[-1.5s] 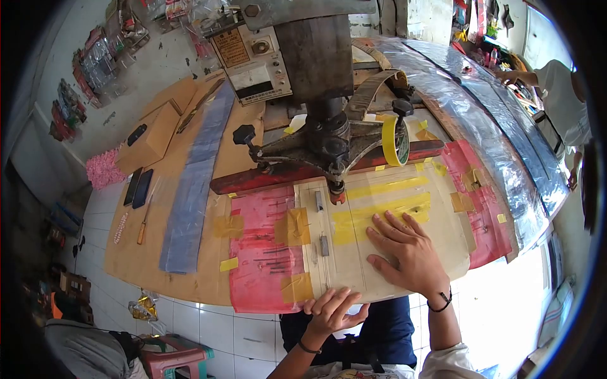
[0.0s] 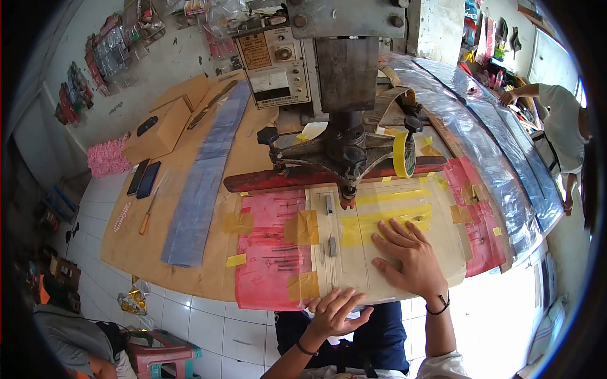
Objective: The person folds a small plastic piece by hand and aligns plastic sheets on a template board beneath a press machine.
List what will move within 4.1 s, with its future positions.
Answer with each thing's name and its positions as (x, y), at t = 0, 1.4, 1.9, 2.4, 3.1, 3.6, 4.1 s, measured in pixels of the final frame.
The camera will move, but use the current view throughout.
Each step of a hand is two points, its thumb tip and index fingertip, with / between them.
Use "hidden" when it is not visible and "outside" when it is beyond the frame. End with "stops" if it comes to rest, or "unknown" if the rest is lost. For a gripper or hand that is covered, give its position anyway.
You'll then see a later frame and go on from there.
left hand: (370, 309)/(362, 295) (359, 307)/(360, 292) (358, 307)/(360, 292) (357, 308)/(359, 292) (357, 308)/(359, 292) (358, 308)/(358, 292) (360, 271)/(358, 253)

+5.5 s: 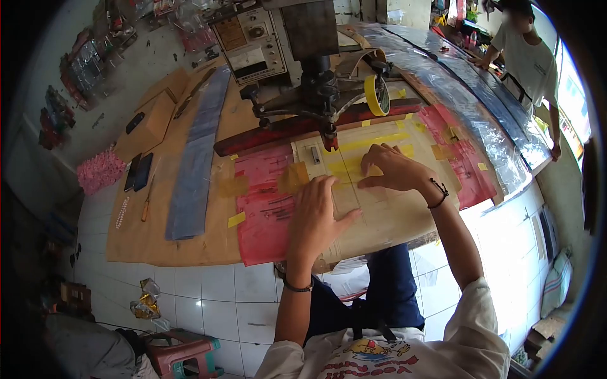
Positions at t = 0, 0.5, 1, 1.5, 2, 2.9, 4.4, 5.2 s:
clear plastic sheet: (347, 194) (343, 189) (341, 197) (341, 191) (339, 206) (338, 212) (351, 263) (467, 200)
left hand: (356, 212)/(334, 177) (348, 205)/(329, 169) (344, 199)/(340, 189) (318, 192)/(326, 196) (331, 199)/(332, 200) (323, 200)/(327, 201) (383, 243)/(382, 237) (499, 61)/(491, 65)
right hand: (361, 186)/(365, 168) (357, 195)/(356, 183) (355, 200)/(356, 190) (365, 170)/(367, 152) (355, 195)/(355, 166) (373, 192)/(365, 164) (360, 294)/(353, 286) (483, 284)/(481, 290)

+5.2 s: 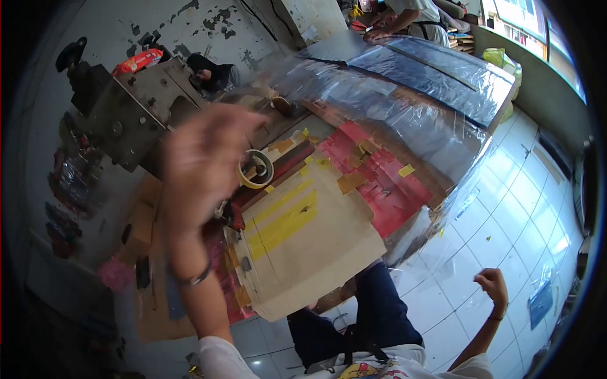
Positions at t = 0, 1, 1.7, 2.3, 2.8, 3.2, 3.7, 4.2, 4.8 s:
clear plastic sheet: (389, 223) (439, 111) (421, 134) (392, 113) (373, 110) (371, 111) (371, 111) hidden hidden
left hand: (233, 122)/(248, 121) (406, 74)/(398, 71) (426, 143)/(428, 131) (423, 141)/(416, 128) (407, 101)/(410, 89) (364, 258)/(362, 249) (189, 314)/(170, 304) (181, 306)/(170, 300) (175, 297)/(164, 288)
right hand: (476, 278)/(476, 284) (485, 136)/(480, 149) (477, 157)/(484, 160) (351, 118)/(354, 110) (383, 202)/(377, 190) (382, 214)/(376, 202) (370, 290)/(370, 282) (328, 286)/(331, 275) (328, 288)/(334, 277)

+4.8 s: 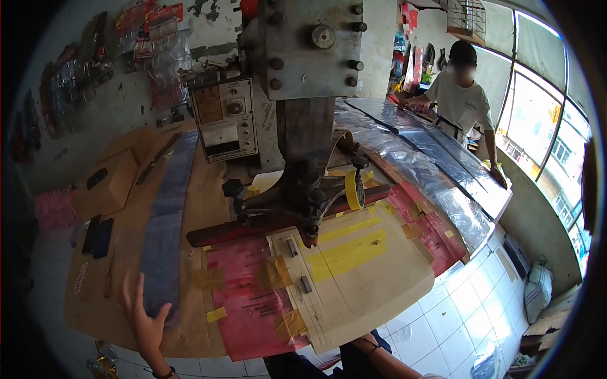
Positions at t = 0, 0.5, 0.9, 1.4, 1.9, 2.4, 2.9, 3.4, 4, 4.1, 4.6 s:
clear plastic sheet: (169, 223) (169, 223) (165, 234) (164, 233) (161, 234) (251, 369) outside (350, 319) (357, 298) (347, 295) (338, 304)
left hand: (161, 301)/(147, 282) (162, 299)/(150, 285) (154, 287)/(147, 280) (167, 287)/(151, 280) (150, 260)/(144, 262) outside outside (339, 281)/(331, 292) (415, 237)/(393, 254) (388, 224)/(372, 241) (317, 218)/(317, 235)
right hand: (339, 325)/(344, 315) (340, 329)/(344, 319) (342, 323)/(344, 316) (341, 323)/(343, 316) (344, 324)/(345, 316) outside/(331, 363) outside/(355, 376) (382, 356)/(380, 347) (327, 363)/(320, 359) (330, 345)/(325, 341) outside/(331, 372)

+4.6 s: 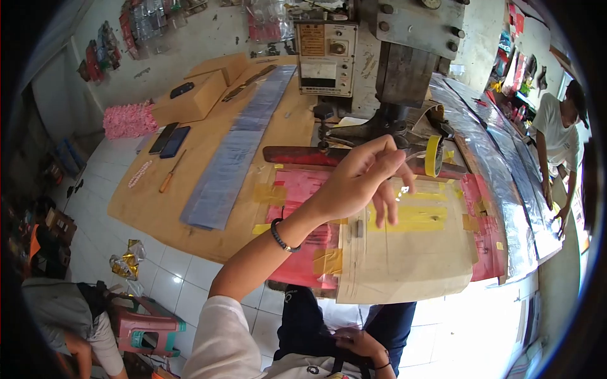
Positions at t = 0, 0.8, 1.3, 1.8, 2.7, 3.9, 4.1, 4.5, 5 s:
clear plastic sheet: (379, 261) (385, 269) (375, 262) (378, 248) (379, 243) stops
left hand: (398, 151)/(391, 171) (410, 212)/(399, 227) (391, 220)/(370, 224) (366, 198)/(359, 204) (384, 253)/(383, 207) (378, 233)/(375, 194) (377, 233)/(374, 193) (375, 234)/(373, 191) (371, 222)/(368, 186)
right hand: (339, 345)/(335, 332) (442, 306)/(440, 283) (411, 236)/(406, 243) (408, 234)/(407, 247) (386, 227)/(387, 196) (388, 215)/(390, 195) (390, 225)/(388, 198) (392, 225)/(386, 196) (392, 218)/(387, 194)

